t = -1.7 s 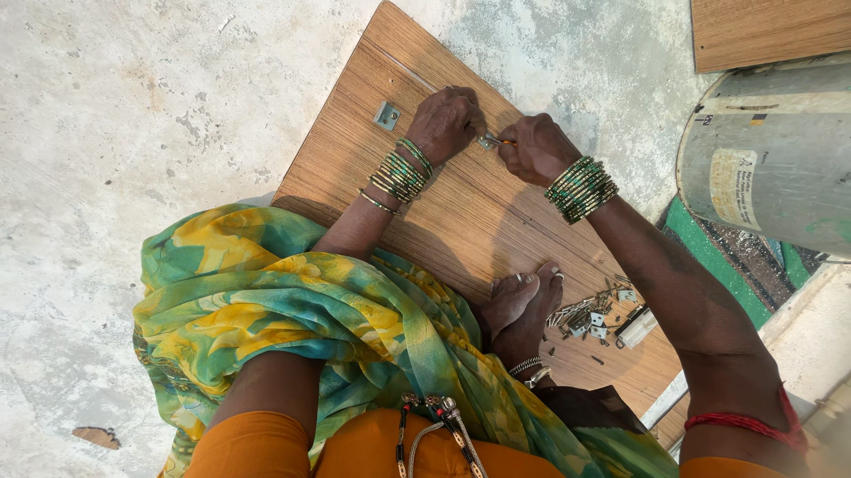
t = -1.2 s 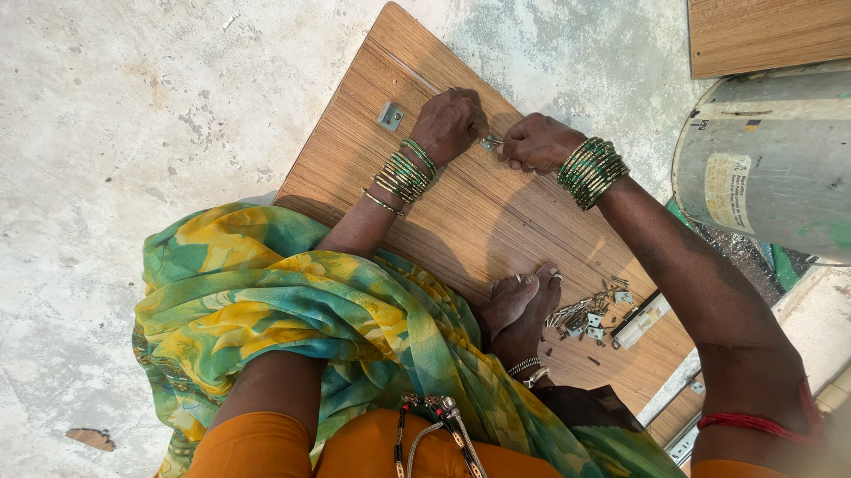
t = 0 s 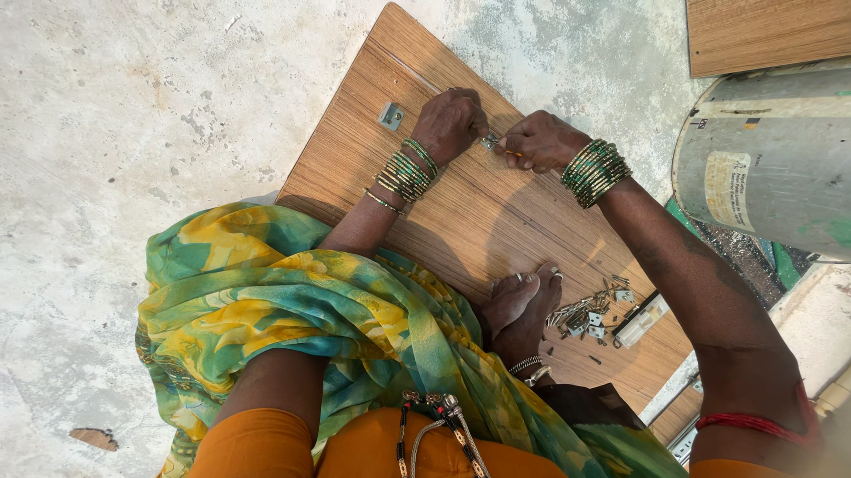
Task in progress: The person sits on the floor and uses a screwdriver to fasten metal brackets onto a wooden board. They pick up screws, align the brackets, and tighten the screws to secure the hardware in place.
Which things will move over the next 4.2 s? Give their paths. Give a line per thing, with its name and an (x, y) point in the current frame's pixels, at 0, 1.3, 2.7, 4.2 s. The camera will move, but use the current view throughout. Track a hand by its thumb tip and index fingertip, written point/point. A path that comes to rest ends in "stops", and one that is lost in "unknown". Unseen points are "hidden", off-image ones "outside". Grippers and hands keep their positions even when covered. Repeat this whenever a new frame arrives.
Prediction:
orange-handled screwdriver: (512, 153) (508, 141) (503, 146) (498, 141)

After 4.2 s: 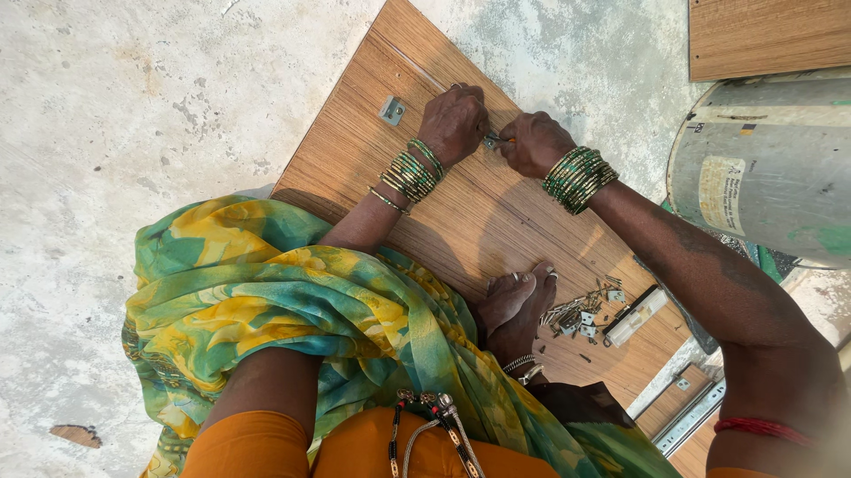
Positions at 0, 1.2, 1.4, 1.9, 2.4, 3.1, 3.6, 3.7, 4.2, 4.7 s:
orange-handled screwdriver: (503, 141) (494, 137) (497, 134) (502, 129) (508, 124) (497, 162) (527, 206) (528, 212) (514, 225) (481, 227)
left hand: (484, 124)/(481, 132) (481, 127)/(479, 134) (481, 128)/(480, 134) (480, 128)/(480, 132) (456, 138)/(469, 119) (458, 164)/(469, 142) (501, 193)/(507, 181) (513, 202)/(518, 191) (509, 202)/(512, 198) (464, 175)/(466, 189)
right hand: (499, 152)/(505, 150) (505, 141)/(516, 156) (496, 138)/(512, 153) (501, 136)/(506, 156) (508, 130)/(513, 142) (483, 170)/(489, 162) (503, 217)/(508, 194) (508, 224)/(510, 200) (504, 238)/(496, 219) (471, 226)/(464, 220)

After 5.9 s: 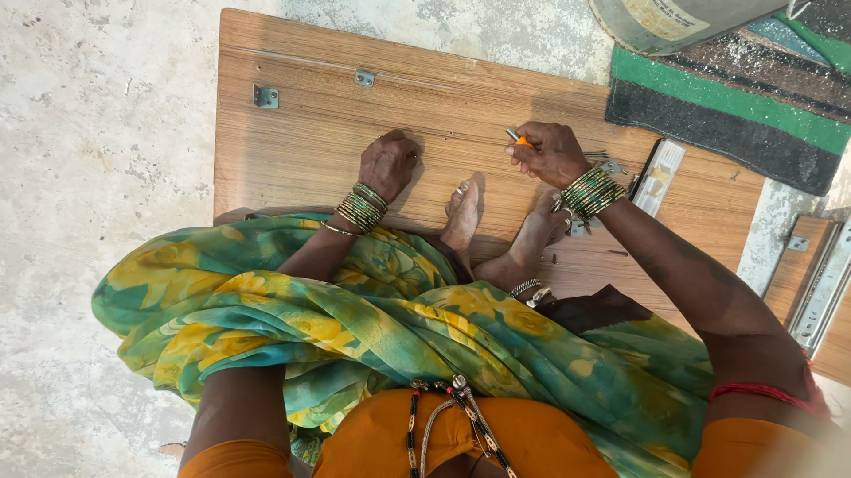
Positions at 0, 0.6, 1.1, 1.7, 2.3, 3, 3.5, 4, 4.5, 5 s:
orange-handled screwdriver: (523, 141) (581, 176) (588, 189) (539, 215) (537, 147) (515, 192) (572, 169) (512, 173) (561, 143) (542, 142)
right hand: (508, 151)/(512, 147) (570, 187)/(571, 167) (570, 211)/(580, 192) (524, 222)/(521, 208) (516, 138)/(514, 140) (500, 205)/(496, 204) (553, 188)/(559, 180) (492, 179)/(497, 167) (537, 143)/(542, 142) (520, 147)/(528, 134)

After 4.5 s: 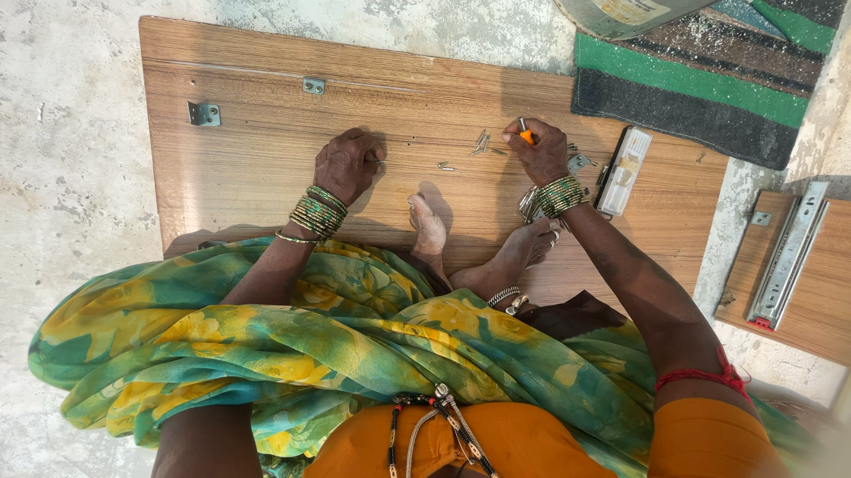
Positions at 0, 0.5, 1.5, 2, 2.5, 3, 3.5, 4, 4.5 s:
orange-handled screwdriver: (527, 135) (507, 135) (496, 134) (496, 139) (499, 139) (456, 150) (441, 151) (423, 133) hidden
long silver screw: hidden hidden hidden hidden hidden (426, 142) (415, 151) (344, 137) (357, 119)
left hand: (382, 168)/(378, 157) (380, 168)/(378, 157) (384, 168)/(378, 156) (387, 171)/(382, 159) (375, 169)/(373, 159) (414, 156)/(414, 142) (413, 147)/(414, 141) (333, 129)/(333, 127) (353, 122)/(351, 118)
right hand: (502, 137)/(507, 136) (485, 143)/(493, 128) (476, 143)/(482, 137) (482, 145)/(485, 137) (489, 137)/(494, 131) (434, 155)/(438, 145) (420, 159)/(423, 151) (415, 140)/(415, 119) (360, 113)/(357, 108)

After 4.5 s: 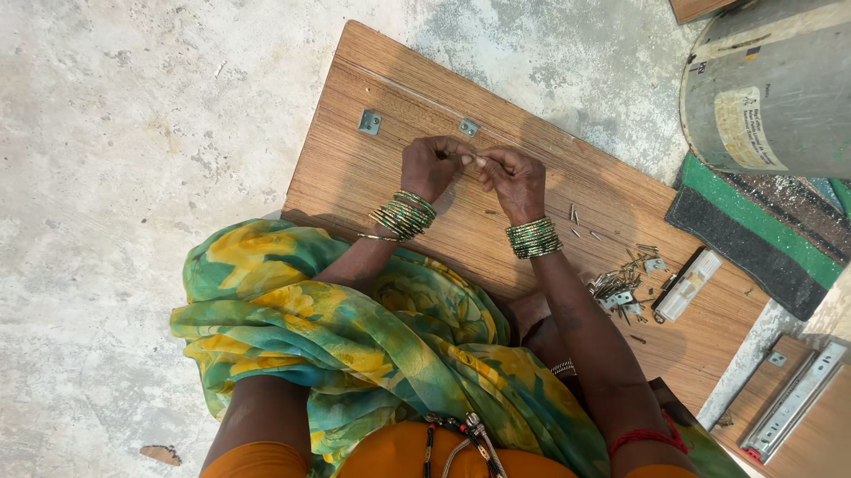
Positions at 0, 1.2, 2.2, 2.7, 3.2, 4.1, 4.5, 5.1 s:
long silver screw: (473, 158) (472, 124) (471, 125) (467, 127) (467, 128) (464, 130) (471, 127) (481, 132)
left hand: (467, 159)/(467, 155) (456, 137)/(459, 139) (463, 128)/(466, 129) (459, 130)/(462, 126) (461, 130)/(462, 130) (461, 125)/(463, 125) (470, 133)/(466, 132) (452, 121)/(454, 117)
right hand: (480, 156)/(479, 150) (480, 125)/(486, 132) (473, 126)/(477, 125) (474, 125)/(477, 129) (476, 123)/(477, 127) (465, 127)/(468, 117) (478, 133)/(475, 120) (487, 127)/(488, 122)

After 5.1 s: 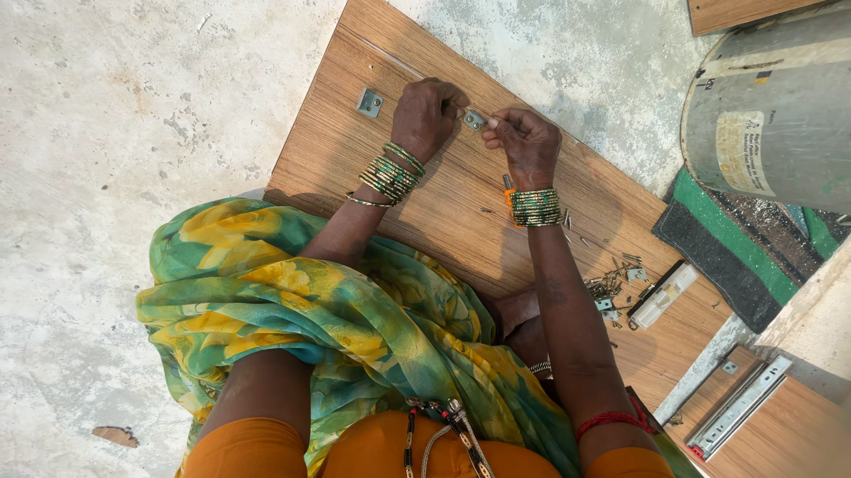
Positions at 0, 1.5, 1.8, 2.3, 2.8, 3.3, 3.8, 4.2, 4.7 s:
long silver screw: (485, 122) (481, 124) (481, 127) (478, 136) (430, 180) (442, 180) (454, 180) stops
left hand: (458, 107)/(461, 104) (452, 107)/(458, 107) (453, 107)/(459, 107) (454, 110)/(459, 108) (428, 98)/(434, 90) (431, 96)/(433, 91) (428, 99)/(430, 91) (426, 106)/(432, 101) (428, 104)/(432, 98)
right hand: (493, 118)/(494, 113) (491, 122)/(494, 121) (494, 127)/(493, 126) (482, 132)/(486, 131) (425, 173)/(429, 170) (482, 170)/(486, 167) (471, 177)/(476, 170) (571, 251)/(571, 248) (550, 253)/(559, 248)

